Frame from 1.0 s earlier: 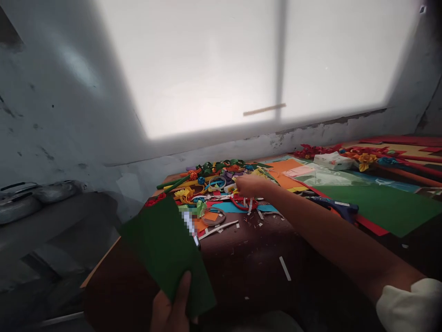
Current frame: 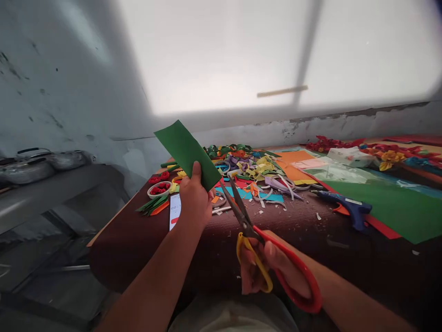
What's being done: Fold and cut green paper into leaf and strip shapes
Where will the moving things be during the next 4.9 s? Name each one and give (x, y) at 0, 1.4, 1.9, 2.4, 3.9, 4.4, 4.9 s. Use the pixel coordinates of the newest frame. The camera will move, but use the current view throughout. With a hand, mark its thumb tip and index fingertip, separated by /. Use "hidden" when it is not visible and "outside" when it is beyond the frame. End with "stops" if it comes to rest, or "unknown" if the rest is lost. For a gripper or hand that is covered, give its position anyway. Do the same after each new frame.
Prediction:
green paper sheet: (189, 155) (202, 155) (204, 158) (242, 214) (183, 165) (193, 169) (199, 178)
red and yellow handled scissors: (257, 242) (265, 244) (291, 215) (303, 207) (260, 280) hidden hidden
left hand: (200, 157)/(201, 176) (214, 173)/(218, 186) (220, 195)/(222, 203) (219, 205)/(227, 193) (205, 188)/(206, 197) (213, 191)/(216, 199) (213, 197)/(214, 199)
right hand: (268, 242)/(255, 272) (296, 237)/(255, 285) (273, 221)/(260, 235) (255, 218)/(271, 221) (245, 295)/(231, 279) unknown

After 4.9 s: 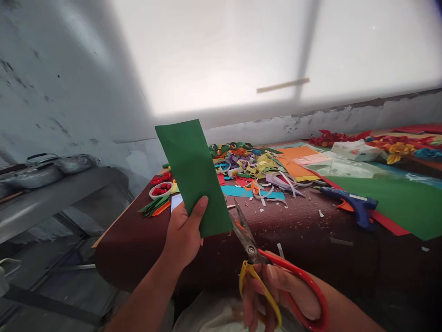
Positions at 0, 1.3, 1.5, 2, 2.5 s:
green paper sheet: (195, 178) (239, 271) (235, 265) (236, 247) (236, 238)
red and yellow handled scissors: hidden (284, 236) (278, 226) (290, 211) (279, 216)
left hand: (209, 197)/(212, 198) (211, 229)/(223, 226) (217, 229)/(230, 227) (248, 246)/(242, 257) (242, 238)/(241, 256)

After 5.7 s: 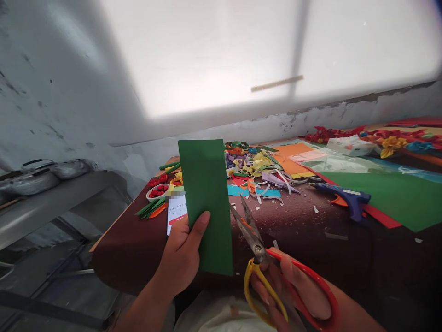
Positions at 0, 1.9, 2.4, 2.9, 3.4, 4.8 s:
green paper sheet: (208, 205) (212, 219) (210, 220) (217, 237) (218, 243) (235, 195)
red and yellow handled scissors: (269, 265) (281, 272) (276, 271) (271, 270) (270, 268) hidden
left hand: (213, 214)/(217, 221) (208, 205)/(210, 199) (208, 205)/(209, 201) (219, 207)/(218, 212) (221, 210)/(217, 222) (226, 172)/(229, 177)
right hand: (253, 280)/(238, 266) (280, 283)/(277, 292) (271, 279)/(277, 310) (274, 275)/(259, 298) (276, 253)/(257, 295) (246, 198)/(255, 204)

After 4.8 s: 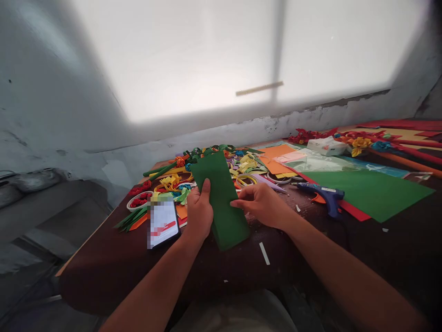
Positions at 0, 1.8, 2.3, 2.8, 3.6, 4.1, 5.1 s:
green paper sheet: (221, 200) hidden hidden (220, 214) (209, 235) (213, 225) (221, 232)

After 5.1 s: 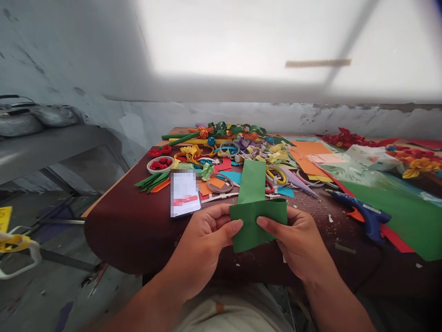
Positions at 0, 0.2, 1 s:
green paper sheet: (258, 224) (253, 223) (231, 241)
left hand: (251, 221)/(250, 206) (245, 217)/(243, 205) (250, 208)/(250, 218)
right hand: (260, 219)/(259, 210) (268, 215)/(268, 208) (233, 223)/(239, 221)

